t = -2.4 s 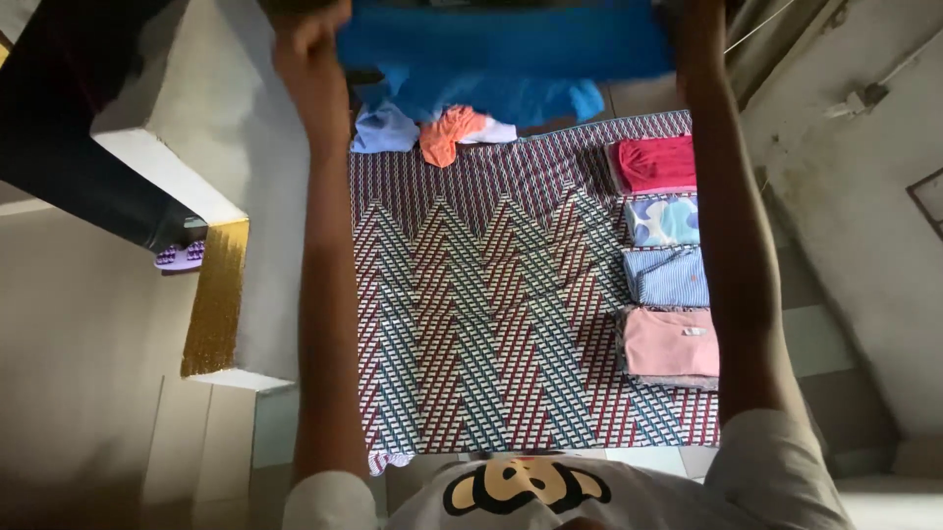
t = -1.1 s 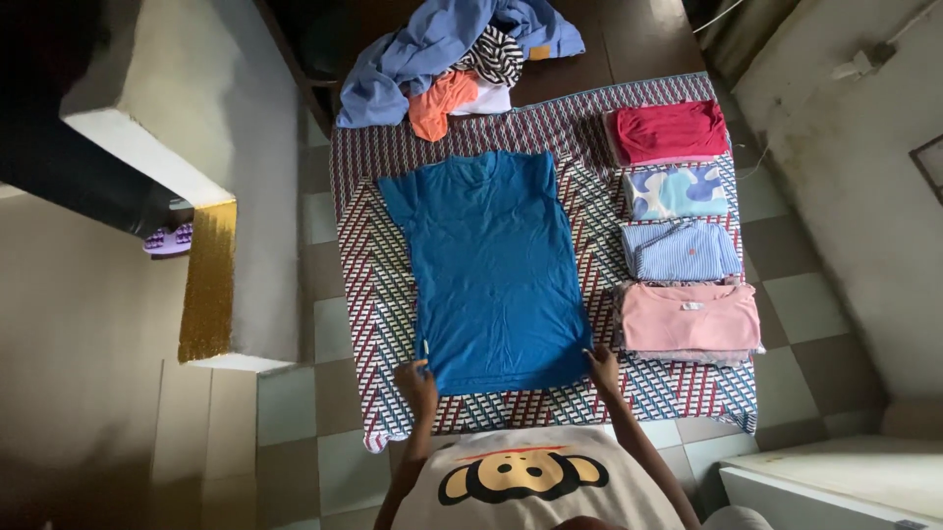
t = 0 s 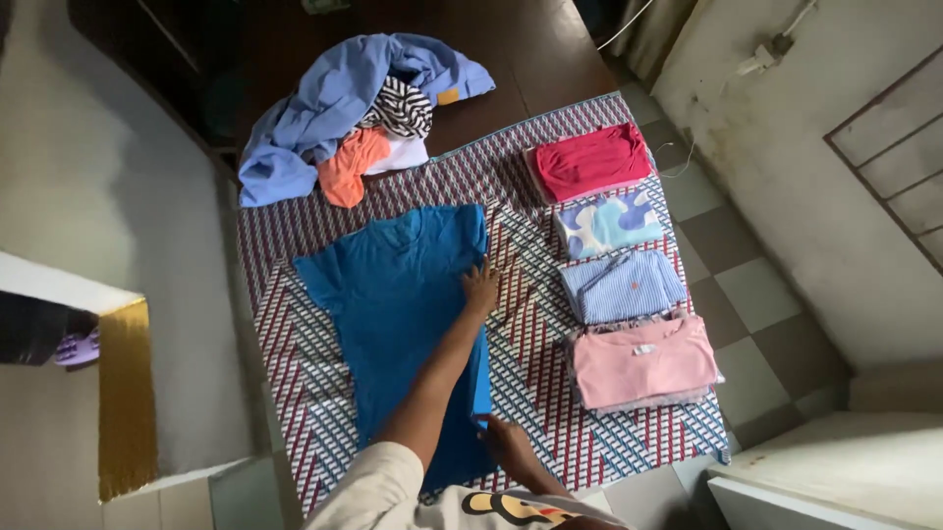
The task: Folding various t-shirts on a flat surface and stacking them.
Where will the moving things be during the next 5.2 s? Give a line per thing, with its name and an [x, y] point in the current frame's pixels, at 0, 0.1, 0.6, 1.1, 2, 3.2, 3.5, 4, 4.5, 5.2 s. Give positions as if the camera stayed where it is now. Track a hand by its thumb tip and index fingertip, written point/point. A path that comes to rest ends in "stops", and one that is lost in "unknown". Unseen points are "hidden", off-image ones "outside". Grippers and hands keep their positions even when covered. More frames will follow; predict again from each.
blue t-shirt: [410, 336] [406, 335] [411, 335] [455, 343] [515, 302] [454, 310] [448, 303] [458, 296] [444, 296] [458, 296]
left hand: [492, 271]/[490, 258] [495, 272]/[495, 259] [473, 226]/[471, 227] [472, 146]/[466, 145] [406, 155]/[404, 161] [396, 389]/[377, 380] [386, 421]/[378, 414] [386, 415]/[377, 409] [391, 406]/[385, 409] [475, 366]/[469, 361]
right hand: [482, 434]/[476, 415] [479, 438]/[473, 418] [484, 445]/[473, 429] [573, 411]/[569, 387] [465, 417]/[446, 394] [468, 409]/[463, 389] [550, 372]/[562, 350] [560, 356]/[571, 352] [550, 370]/[554, 370] [561, 357]/[569, 347]

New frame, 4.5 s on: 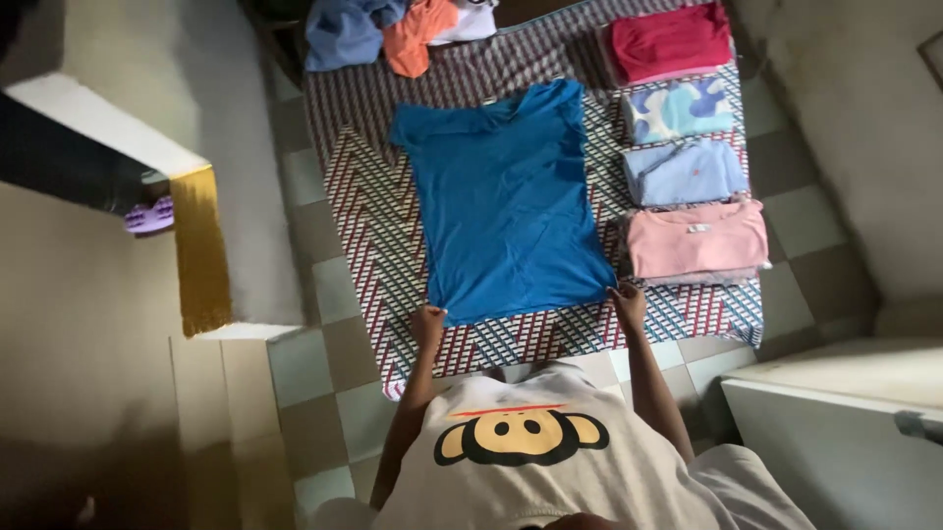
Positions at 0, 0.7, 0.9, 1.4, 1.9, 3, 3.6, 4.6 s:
blue t-shirt: [507, 203] [529, 200] [529, 200] [519, 220] [532, 200] [532, 205] [526, 228] [524, 209]
left hand: [448, 308]/[441, 310] [539, 271]/[534, 266] [609, 236]/[606, 225] [588, 147]/[574, 133] [553, 118]/[530, 101] [448, 113]/[434, 106] [432, 123]/[421, 123] [496, 130]/[475, 113]
right hand: [605, 287]/[608, 287] [626, 269]/[635, 261] [635, 229]/[640, 228] [592, 152]/[586, 151] [610, 117]/[611, 94] [616, 98]/[619, 82] [573, 107]/[573, 94] [556, 83]/[562, 71]

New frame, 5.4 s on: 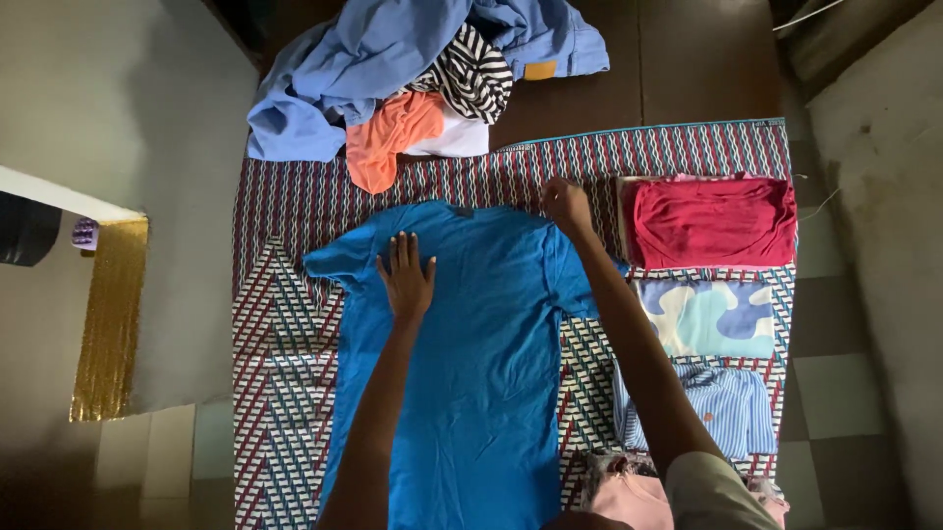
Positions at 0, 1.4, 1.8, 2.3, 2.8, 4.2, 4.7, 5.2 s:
blue t-shirt: [451, 362] [467, 368] [472, 361] [474, 388] [473, 401] [473, 401] [469, 408] [475, 399]
left hand: [434, 257]/[411, 232] [364, 482]/[340, 468] [358, 493]/[357, 486] [358, 515]/[362, 505] [366, 527]/[334, 525] [345, 371]/[333, 350] [365, 289]/[343, 256] [389, 274]/[382, 267]
right hand: [540, 192]/[542, 197] [544, 518]/[548, 481] [567, 529]/[582, 505] outside outside/[568, 528] [407, 472]/[410, 470] [366, 508]/[380, 493] [369, 508]/[380, 493]

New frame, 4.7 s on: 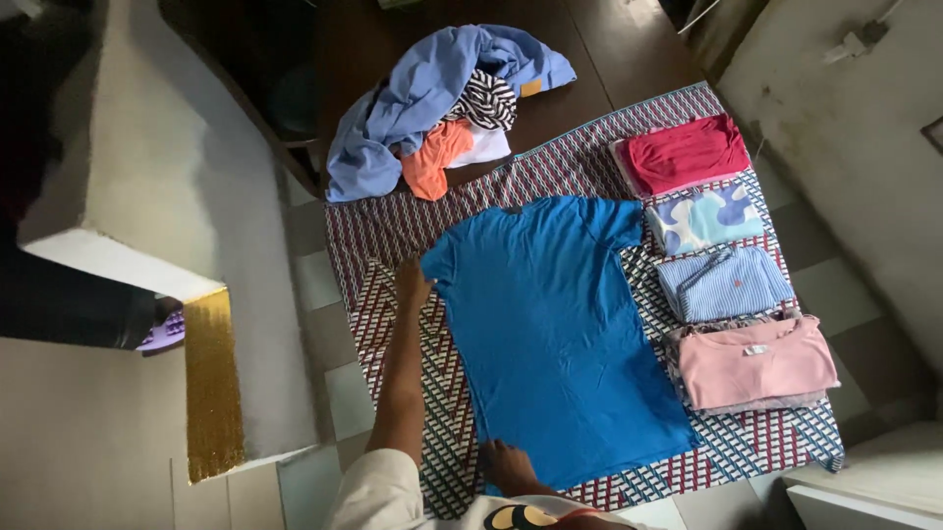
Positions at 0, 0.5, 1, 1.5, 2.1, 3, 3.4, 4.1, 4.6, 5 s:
blue t-shirt: [553, 336] [553, 332] [551, 332] [562, 318] [560, 314] [566, 331] [564, 335] [568, 332] [555, 331] [572, 328]
left hand: [434, 271]/[412, 245] [449, 257]/[440, 257] [428, 261]/[410, 262] [482, 211]/[472, 205] [499, 251]/[486, 237] [551, 473]/[547, 450] [549, 454]/[536, 451] [545, 448]/[544, 444] [642, 401]/[630, 399] [639, 402]/[628, 394]
right hand: [483, 468]/[491, 451] [485, 469]/[491, 452] [489, 470]/[492, 466] [549, 432]/[547, 431] [560, 428]/[564, 421] [576, 447]/[579, 448] [640, 430]/[641, 426] [647, 415]/[648, 409] [631, 416]/[633, 418] [649, 278]/[643, 274]

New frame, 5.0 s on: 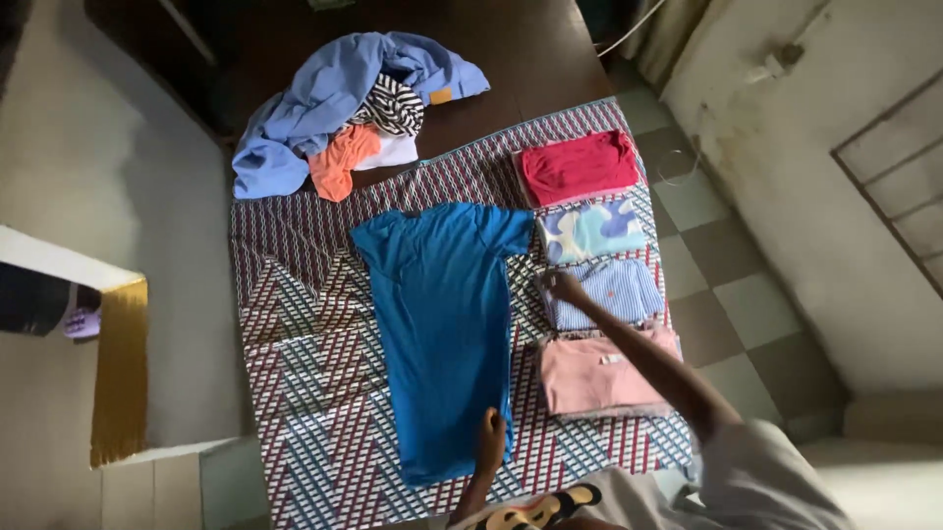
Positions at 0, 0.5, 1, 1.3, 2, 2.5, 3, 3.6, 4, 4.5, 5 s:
blue t-shirt: [445, 333] [446, 327] [445, 328] [439, 331] [437, 319] [438, 317] [442, 319] [440, 323] [437, 312] [435, 313] [426, 303]
left hand: [505, 408]/[498, 400] [514, 417]/[512, 412] [509, 421]/[504, 419] [487, 426]/[474, 422] [462, 416]/[445, 418] [458, 420]/[449, 421] [458, 421]/[455, 418] [470, 406]/[427, 402] [470, 398]/[430, 392] [459, 435]/[429, 410] [428, 439]/[424, 421]
right hand: [541, 287]/[537, 282] [519, 208]/[521, 201] [480, 213]/[467, 204] [431, 197]/[425, 202] [401, 219]/[392, 205] [382, 203]/[384, 200] [423, 190]/[425, 184] [402, 264]/[397, 233] [424, 326]/[415, 293] [474, 381]/[469, 362] [483, 427]/[487, 405]

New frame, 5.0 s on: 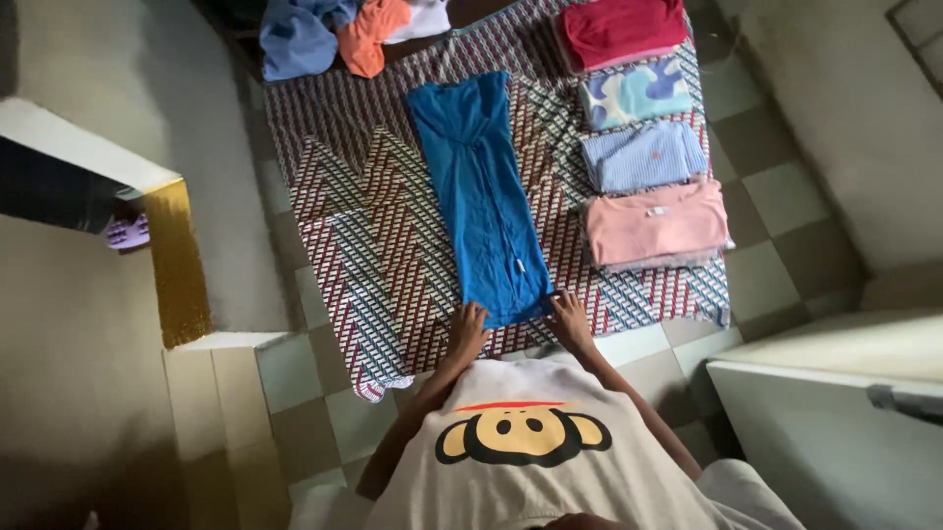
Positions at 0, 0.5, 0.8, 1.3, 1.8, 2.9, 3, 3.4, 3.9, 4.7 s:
left hand: [490, 329]/[486, 312] [465, 324]/[477, 312] [479, 321]/[483, 316] [474, 323]/[481, 309] [464, 221]/[456, 215] [491, 248]/[460, 221] [490, 248]/[458, 221] [487, 251]/[456, 222] [482, 289]/[464, 256] [467, 288]/[474, 272]
right hand: [542, 316]/[546, 296] [563, 309]/[551, 292] [551, 311]/[550, 304] [554, 308]/[546, 294] [534, 219]/[531, 202] [494, 243]/[501, 207] [499, 240]/[509, 205] [507, 236]/[518, 202] [535, 260]/[543, 225] [539, 273]/[533, 260]

